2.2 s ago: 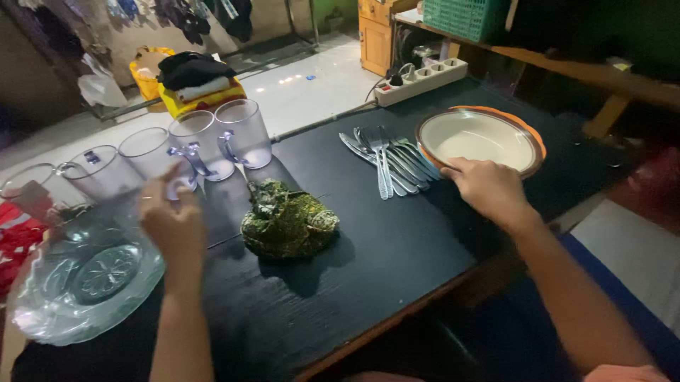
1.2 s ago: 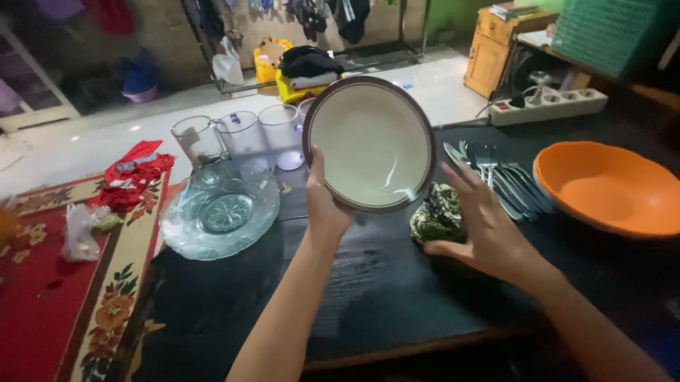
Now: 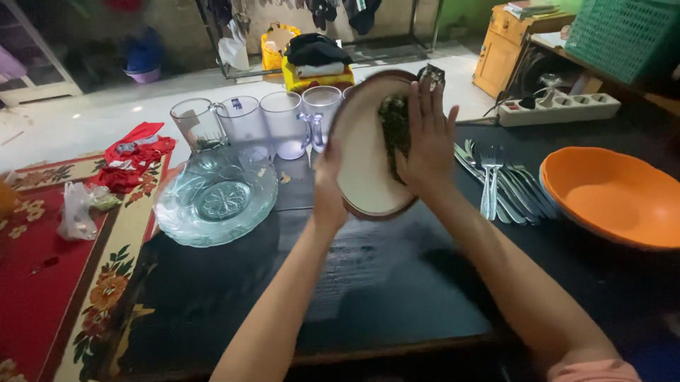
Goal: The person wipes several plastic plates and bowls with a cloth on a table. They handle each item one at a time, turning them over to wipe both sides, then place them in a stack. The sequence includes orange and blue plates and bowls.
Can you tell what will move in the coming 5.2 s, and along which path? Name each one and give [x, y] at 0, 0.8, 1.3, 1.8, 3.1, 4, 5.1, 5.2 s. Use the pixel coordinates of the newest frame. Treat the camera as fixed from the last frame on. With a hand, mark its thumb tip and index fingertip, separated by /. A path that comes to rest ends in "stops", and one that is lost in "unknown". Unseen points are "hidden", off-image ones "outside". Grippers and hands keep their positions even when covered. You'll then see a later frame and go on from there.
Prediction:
cream bowl with brown rim: [377, 145] [410, 163] [414, 163] [415, 165] [387, 160] [376, 153] [384, 157] [395, 163]
green patterned cloth: [402, 122] [382, 149] [375, 131] [385, 126] [403, 129] [372, 159] [396, 133] [377, 155]
left hand: [339, 137]/[354, 126] [358, 146]/[377, 139] [349, 146]/[372, 133] [373, 151]/[384, 137] [337, 134]/[370, 131] [325, 139]/[350, 136] [339, 147]/[353, 133] [347, 145]/[369, 144]
right hand: [397, 150]/[412, 85] [370, 159]/[389, 109] [364, 149]/[378, 94] [368, 144]/[396, 91] [406, 149]/[409, 90] [353, 175]/[360, 136] [390, 149]/[407, 92] [359, 163]/[368, 119]

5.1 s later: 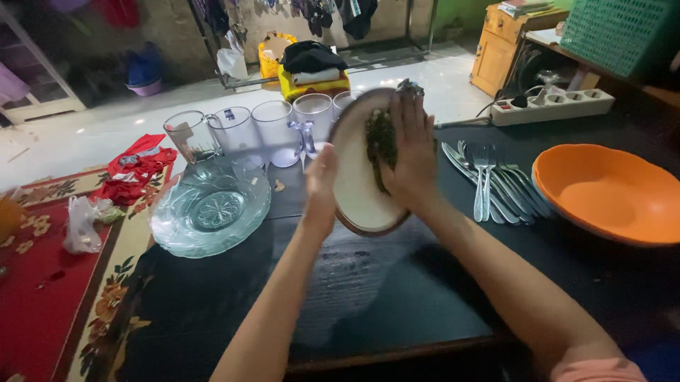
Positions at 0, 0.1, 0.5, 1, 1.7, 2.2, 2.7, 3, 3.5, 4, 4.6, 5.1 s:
cream bowl with brown rim: [373, 162] [385, 168] [337, 135] [385, 142] [371, 140] [370, 141] [380, 159] [369, 124] [357, 122] [369, 131] [365, 131] [361, 136]
green patterned cloth: [385, 138] [366, 161] [355, 199] [465, 122] [392, 150] [415, 133] [412, 109] [437, 143] [404, 151] [384, 156] [348, 153] [345, 154]
left hand: [327, 154]/[342, 139] [336, 152]/[358, 150] [241, 137]/[275, 109] [313, 141]/[340, 140] [304, 142]/[335, 136] [307, 145]/[334, 134] [335, 147]/[357, 162] [292, 134]/[323, 131] [279, 143]/[309, 128] [301, 148]/[333, 131] [318, 156]/[340, 140] [301, 146]/[328, 131]
right hand: [381, 154]/[393, 98] [349, 169]/[356, 125] [353, 189]/[335, 183] [458, 95]/[476, 107] [399, 151]/[409, 116] [422, 139]/[434, 114] [411, 112]/[411, 79] [439, 113]/[444, 128] [399, 152]/[429, 123] [367, 172]/[384, 126] [332, 167]/[323, 134] [312, 170]/[320, 162]

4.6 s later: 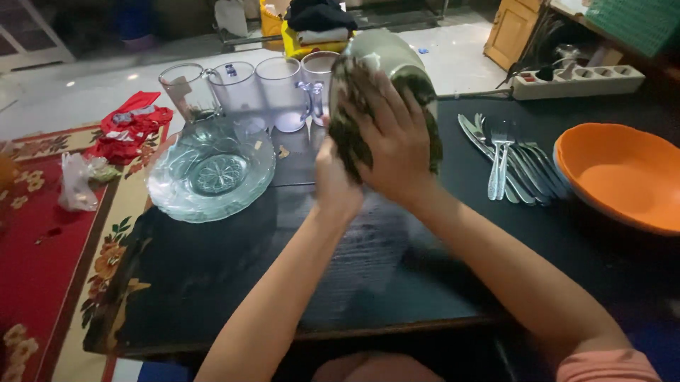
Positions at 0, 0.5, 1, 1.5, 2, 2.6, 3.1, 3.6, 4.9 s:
cream bowl with brown rim: [385, 95] [380, 101] [377, 100] [396, 75] [372, 126] [372, 128] [375, 127] [388, 144] [256, 140]
green patterned cloth: [367, 119] [364, 120] [456, 69] [455, 125] [380, 186] [387, 166] [368, 187] [370, 137] [446, 202]
left hand: [331, 121]/[356, 105] [315, 108]/[344, 93] [299, 100]/[335, 98] [320, 108]/[342, 124] [309, 106]/[360, 102] [317, 106]/[347, 96] [323, 104]/[344, 102] [340, 120]/[368, 110] [375, 170]/[373, 166]
right hand: [348, 134]/[340, 95] [325, 136]/[335, 128] [465, 30]/[473, 38] [454, 98]/[493, 94] [384, 193]/[371, 165] [372, 175]/[372, 132] [335, 182]/[332, 107] [347, 125]/[352, 74] [304, 121]/[307, 114]

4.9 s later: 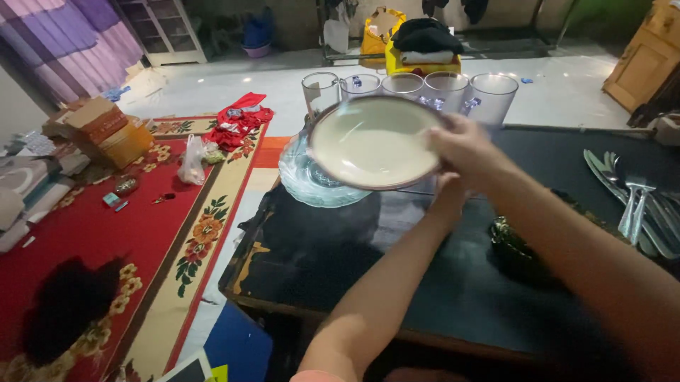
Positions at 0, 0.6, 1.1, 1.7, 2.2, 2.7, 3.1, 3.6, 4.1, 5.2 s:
cream bowl with brown rim: [380, 143] [343, 162] [330, 149] stops
green patterned cloth: [537, 242] [537, 242] [537, 242] [537, 242] [537, 242] [537, 242] [543, 223] [516, 107] [524, 117] [508, 117]
orange plastic plate: outside outside outside outside outside [552, 146] [475, 108] [508, 137] [508, 131] [531, 146]
left hand: [467, 193]/[465, 189] [461, 156]/[466, 145] [459, 163]/[466, 151] [460, 164]/[473, 154] [464, 163]/[475, 153] [469, 125]/[510, 135] [425, 94]/[426, 96] [450, 105]/[460, 102] [460, 100]/[472, 95] [478, 112]/[492, 106]
right hand: [426, 133]/[427, 127] [385, 146]/[391, 132] [381, 157]/[392, 140] outside outside [535, 188]/[554, 192] [542, 245]/[550, 178] [514, 126]/[531, 70] [504, 150]/[507, 101] [489, 154]/[501, 101]

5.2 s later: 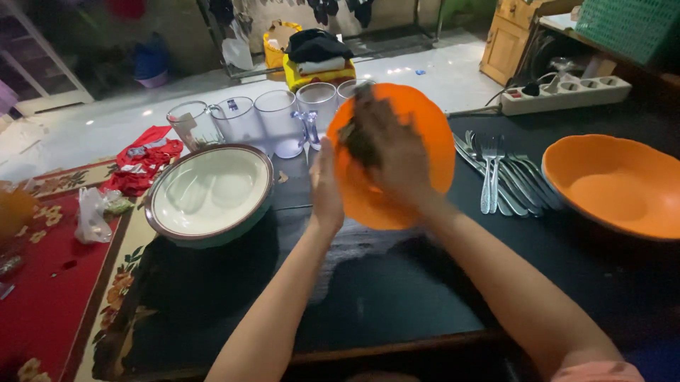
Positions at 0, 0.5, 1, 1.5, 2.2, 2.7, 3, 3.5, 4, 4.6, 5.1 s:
green patterned cloth: [367, 133] [360, 141] [342, 171] [371, 149] [361, 157] [380, 137] [361, 169] [356, 170] [406, 124] [424, 154] [387, 137]
orange plastic plate: [391, 156] [394, 159] [366, 142] [401, 165] [403, 167] [406, 165] [365, 147] [378, 157] [399, 166] [361, 156] [360, 139]
left hand: [328, 138]/[348, 127] [328, 146]/[350, 136] [299, 138]/[320, 119] [329, 145]/[348, 131] [336, 157]/[344, 138] [338, 146]/[362, 136] [306, 131]/[320, 125] [316, 131]/[330, 121] [341, 136]/[363, 127] [284, 122]/[307, 118] [307, 139]/[331, 130]
right hand: [362, 168]/[358, 118] [363, 170]/[353, 119] [336, 200]/[321, 157] [358, 177]/[347, 125] [352, 182]/[341, 122] [363, 152]/[368, 101] [363, 194]/[342, 159] [344, 194]/[325, 149] [394, 157]/[376, 104] [403, 172]/[394, 151] [376, 150]/[384, 115]

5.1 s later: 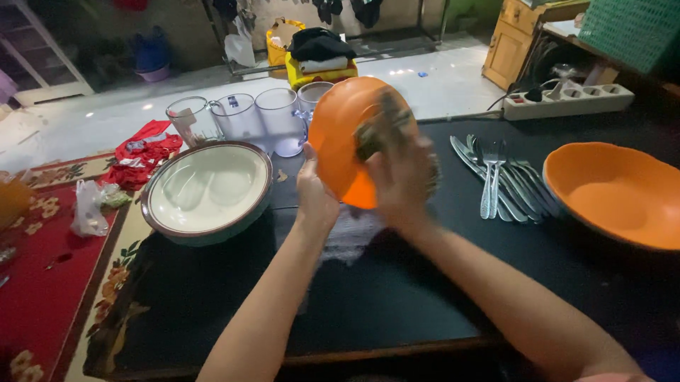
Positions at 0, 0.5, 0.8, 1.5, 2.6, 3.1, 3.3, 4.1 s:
green patterned cloth: [389, 140] [397, 131] [382, 133] [398, 108] [367, 152] [385, 145] [363, 158] [441, 115]
orange plastic plate: [361, 141] [364, 138] [375, 141] [380, 157] [365, 123] [347, 114] [359, 107] [382, 135]
left hand: [308, 140]/[332, 131] [308, 138]/[333, 130] [316, 139]/[340, 133] [323, 144]/[349, 149] [296, 139]/[330, 130] [279, 135]/[301, 132] [286, 138]/[317, 130] [313, 127]/[340, 124]
right hand: [377, 153]/[386, 118] [383, 152]/[389, 125] [363, 152]/[372, 134] [394, 108]/[396, 92] [327, 185]/[321, 171] [361, 177]/[358, 144] [334, 193]/[329, 166] [448, 100]/[449, 91]

